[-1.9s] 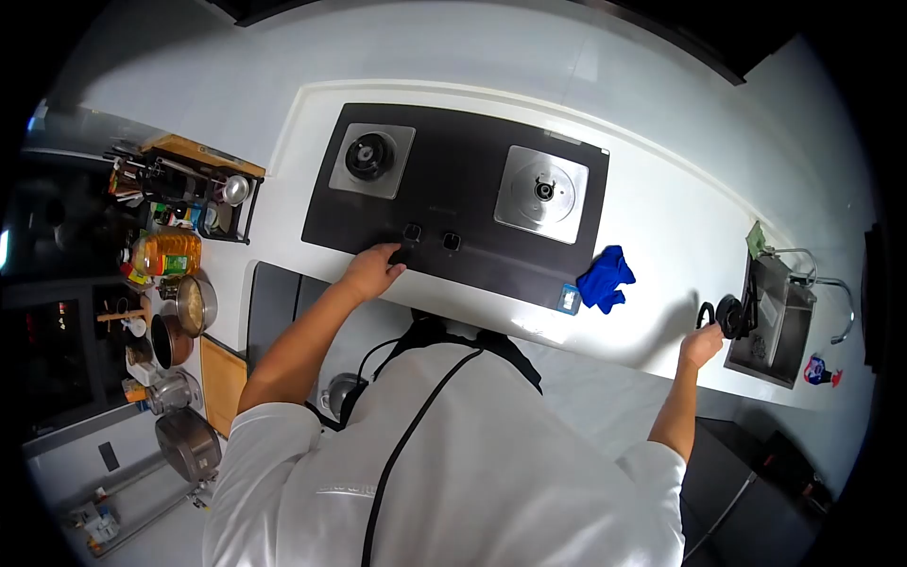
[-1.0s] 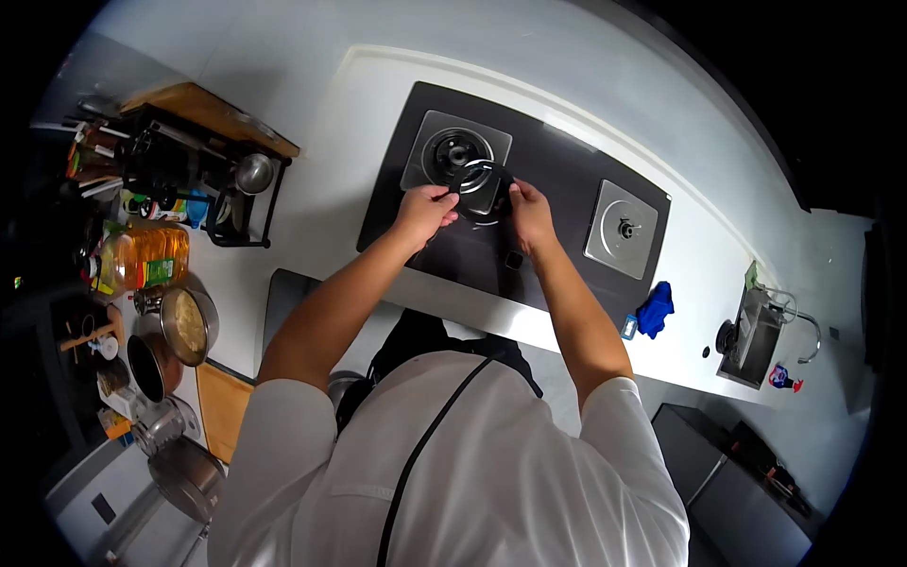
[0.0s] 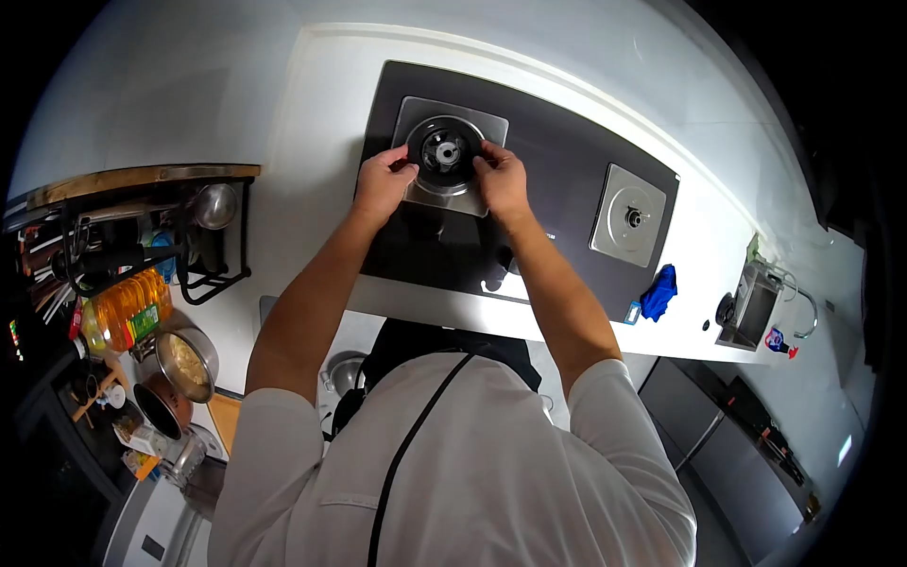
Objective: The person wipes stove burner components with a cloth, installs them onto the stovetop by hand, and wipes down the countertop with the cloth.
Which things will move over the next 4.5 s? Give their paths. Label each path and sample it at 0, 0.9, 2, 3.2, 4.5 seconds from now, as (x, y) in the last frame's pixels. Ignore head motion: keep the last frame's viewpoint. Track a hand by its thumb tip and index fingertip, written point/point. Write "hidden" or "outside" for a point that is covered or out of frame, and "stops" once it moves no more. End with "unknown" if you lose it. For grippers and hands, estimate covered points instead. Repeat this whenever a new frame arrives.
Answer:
small black burner cap: (706, 325) (706, 325) (706, 325) (700, 320) (462, 199)
left hand: (416, 166)/(408, 149) (426, 175)/(411, 160) (419, 160)/(410, 151) (478, 260)/(462, 252) (450, 212)/(455, 195)
right hand: (476, 158)/(482, 144) (481, 150)/(480, 131) (478, 152)/(482, 150) (696, 319)/(701, 320) (471, 207)/(460, 202)

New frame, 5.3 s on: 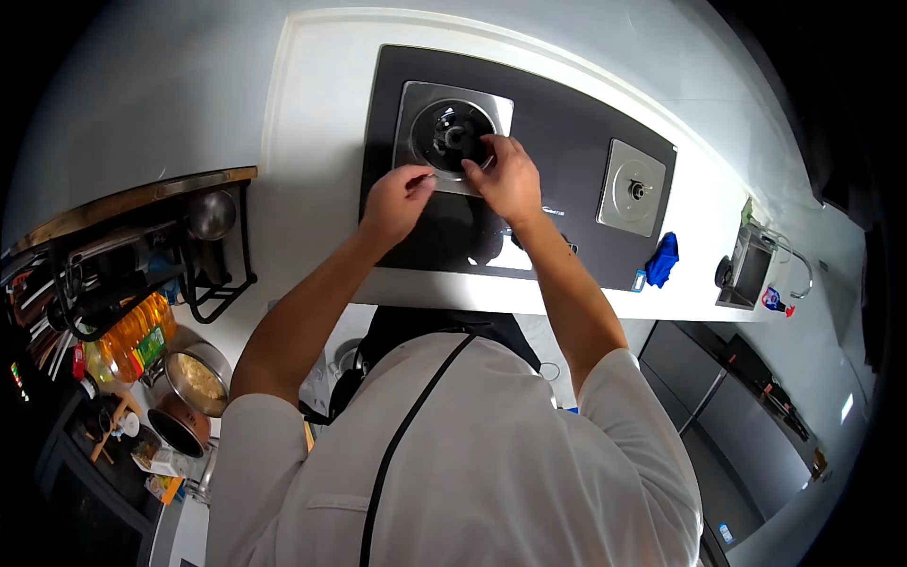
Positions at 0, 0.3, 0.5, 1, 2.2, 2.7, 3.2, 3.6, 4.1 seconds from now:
small black burner cap: (475, 150) (462, 143) (455, 140) (454, 140) (452, 139) (453, 137) stops
left hand: (428, 181)/(426, 169) (372, 197)/(365, 182) (368, 202)/(355, 179) stops
right hand: (468, 164)/(485, 141) (461, 155)/(473, 130) (459, 153)/(468, 129) (458, 152)/(466, 127) (460, 150)/(460, 124) (458, 149)/(461, 127) (457, 148)/(464, 125) (458, 148)/(461, 125) (484, 146)/(496, 124)

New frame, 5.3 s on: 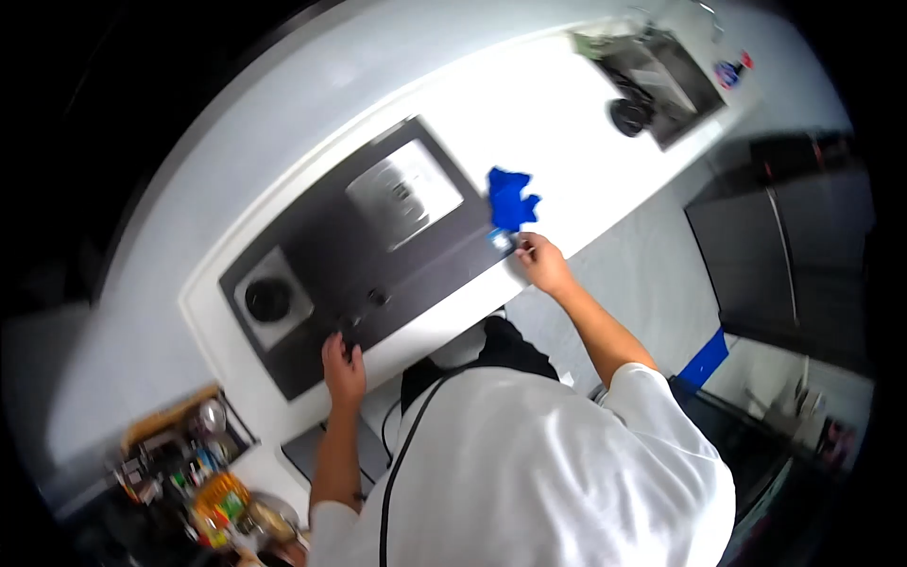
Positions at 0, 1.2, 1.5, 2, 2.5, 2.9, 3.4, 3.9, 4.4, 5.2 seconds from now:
black burner ring: (628, 116) (624, 115) (630, 107) (594, 139) (595, 140) (595, 140) (595, 140) (590, 143) (619, 117) (625, 77)
small black burner cap: hidden hidden hidden (635, 112) (630, 114) (622, 150) stops
blue cloth: (510, 200) (510, 200) (510, 200) (510, 200) (510, 200) (509, 195) (590, 182) (636, 164) (578, 89) (590, 66)
left hand: (354, 350)/(338, 336) (551, 240)/(535, 230) (551, 227)/(534, 217) (561, 225)/(544, 215) (570, 224)/(552, 215) (530, 211)/(511, 191) (589, 144)/(592, 152) (580, 144)/(563, 145) (585, 87)/(597, 106) (580, 53)/(597, 69)
right hand: (518, 254)/(521, 238) (620, 130)/(630, 92) (624, 125)/(633, 87) (591, 157)/(589, 117) (631, 120)/(631, 109) (627, 158)/(622, 140) (603, 137)/(580, 146) (652, 140)/(639, 143) (615, 106)/(604, 90) (617, 71)/(606, 71)

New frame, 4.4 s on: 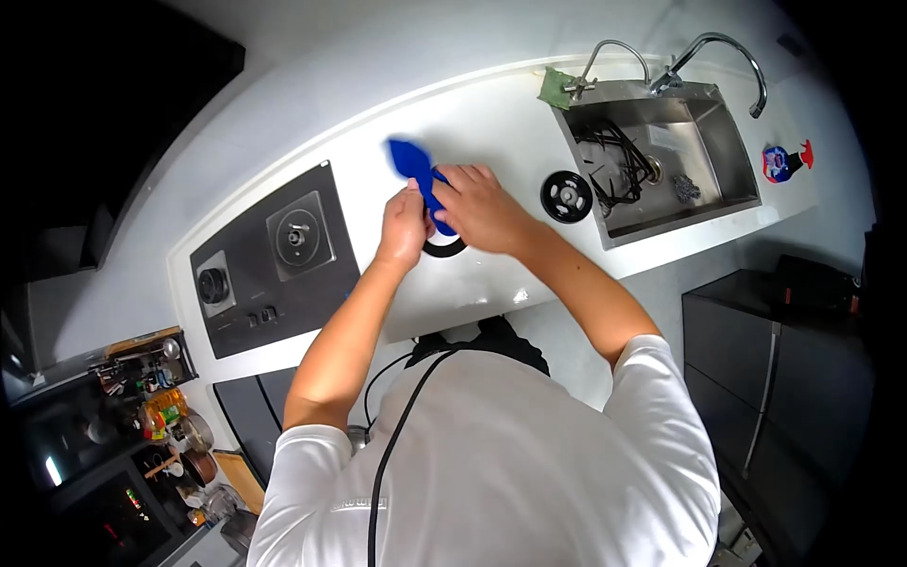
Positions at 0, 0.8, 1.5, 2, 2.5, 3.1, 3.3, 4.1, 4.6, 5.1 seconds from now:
black burner ring: (441, 227) (410, 190) (397, 241) (406, 229) (415, 217) (408, 227) (412, 239) (412, 235) (411, 242) (419, 250)
blue cloth: (422, 177) (440, 148) (403, 187) (447, 199) (445, 240) (439, 230) (441, 215) (435, 179) (437, 218) (432, 260)
left hand: (417, 180)/(432, 205) (353, 161)/(391, 173) (381, 188)/(399, 214) (359, 184)/(395, 207) (376, 200)/(398, 218) (387, 214)/(401, 238) (388, 206)/(399, 229) (384, 207)/(404, 219) (383, 216)/(405, 224) (414, 246)/(413, 238)
right hand: (440, 212)/(436, 187) (439, 167)/(440, 161) (412, 208)/(422, 188) (432, 201)/(437, 189) (433, 221)/(435, 220) (434, 213)/(439, 211) (440, 210)/(433, 210) (424, 214)/(430, 196) (434, 211)/(443, 211) (442, 244)/(426, 250)

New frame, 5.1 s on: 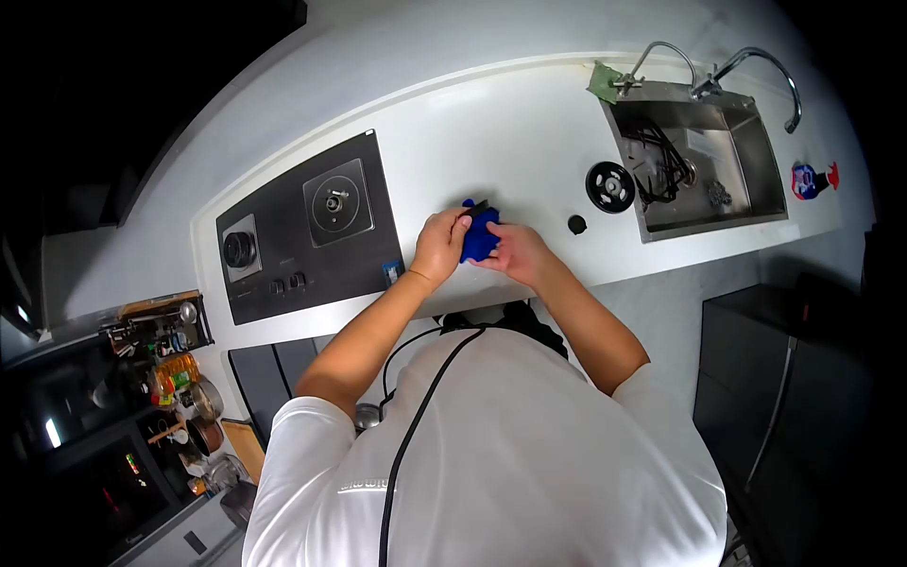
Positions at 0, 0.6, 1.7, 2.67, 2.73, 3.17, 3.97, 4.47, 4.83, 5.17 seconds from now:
black burner ring: (471, 221) (453, 227) stops
round slotted black burner base: (609, 187) (609, 187) (596, 168) (560, 151) (590, 127) (642, 151) (722, 58) (633, 86) (583, 83) (575, 126)
blue cloth: (479, 234) (522, 220) (533, 224) (533, 224) (533, 224) (533, 224) (533, 224) (524, 213) (546, 216) (604, 128)
left hand: (467, 217)/(465, 209) (466, 249)/(468, 236) (485, 235)/(476, 208) (578, 123)/(562, 132) (609, 103)/(590, 105) (656, 170)/(647, 131) (721, 34)/(742, 39) (659, 92)/(656, 91) (579, 40)/(611, 74) (568, 76)/(595, 104)
right hand: (493, 218)/(475, 223) (525, 225)/(533, 217) (577, 183)/(610, 150) (548, 190)/(590, 137) (569, 181)/(614, 136) (624, 266)/(649, 243) (598, 266)/(612, 246) (549, 235)/(563, 203) (568, 205)/(565, 200) (637, 152)/(647, 121)

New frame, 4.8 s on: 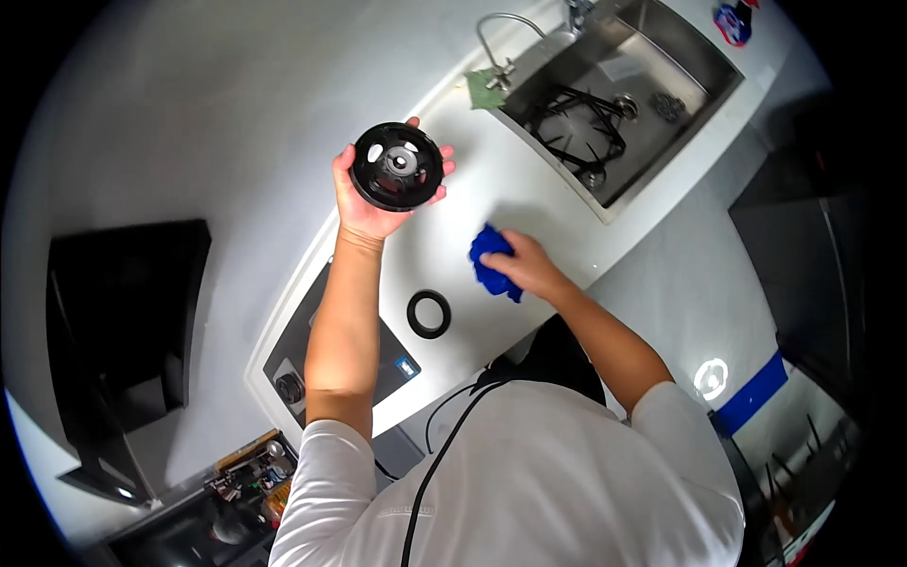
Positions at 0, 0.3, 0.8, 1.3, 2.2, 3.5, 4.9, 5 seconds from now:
round slotted black burner base: (397, 166) (416, 212) (392, 256) (398, 264) (388, 256) (395, 288) (442, 278) (431, 285)
blue cloth: (493, 262) (453, 181) (423, 225) (405, 223) (436, 236) (447, 237) (393, 258) (412, 266)
left hand: (352, 145)/(423, 125) (367, 185)/(425, 171) (367, 254)/(391, 202) (374, 227)/(416, 215) (335, 246)/(383, 210) (344, 270)/(395, 244) (387, 278)/(412, 261) (383, 279)/(416, 264)
right hand: (487, 257)/(489, 248) (463, 210)/(450, 171) (423, 229)/(408, 203) (410, 261)/(387, 234) (429, 267)/(428, 233) (420, 248)/(422, 235) (393, 297)/(382, 270) (397, 271)/(399, 252)

